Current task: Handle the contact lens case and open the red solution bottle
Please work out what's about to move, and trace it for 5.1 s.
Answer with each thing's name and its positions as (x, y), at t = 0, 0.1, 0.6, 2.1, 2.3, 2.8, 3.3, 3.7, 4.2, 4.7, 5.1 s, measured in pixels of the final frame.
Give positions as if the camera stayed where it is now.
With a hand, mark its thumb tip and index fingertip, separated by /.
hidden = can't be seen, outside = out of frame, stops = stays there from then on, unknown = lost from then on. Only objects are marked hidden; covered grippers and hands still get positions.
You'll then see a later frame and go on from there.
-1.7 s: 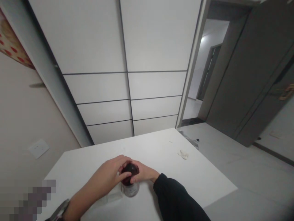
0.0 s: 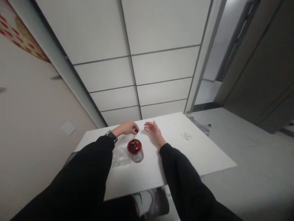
small black bottle cap: (136, 131) (138, 134) (139, 140) stops
left hand: (136, 133)/(137, 132) (137, 135)/(138, 134) (139, 143)/(141, 139) (115, 164)/(112, 154) (115, 164)/(112, 154) (115, 164)/(113, 152) (115, 164)/(115, 153) (115, 164)/(114, 153) (115, 164)/(114, 153) (114, 165)/(113, 152) (110, 159)/(112, 152)

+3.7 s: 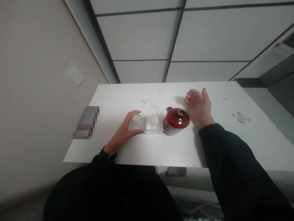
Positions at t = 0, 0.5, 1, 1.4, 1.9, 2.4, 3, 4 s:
white pump top with tube: (136, 120) (136, 120) (136, 120) (134, 120) (126, 111) (123, 90) (144, 90) (156, 91)
left hand: (145, 131)/(140, 116) (145, 131)/(140, 117) (144, 132)/(139, 115) (139, 125)/(139, 116) (130, 118)/(127, 107) (127, 94)/(122, 87) (148, 93)/(145, 88) (157, 124)/(160, 118)

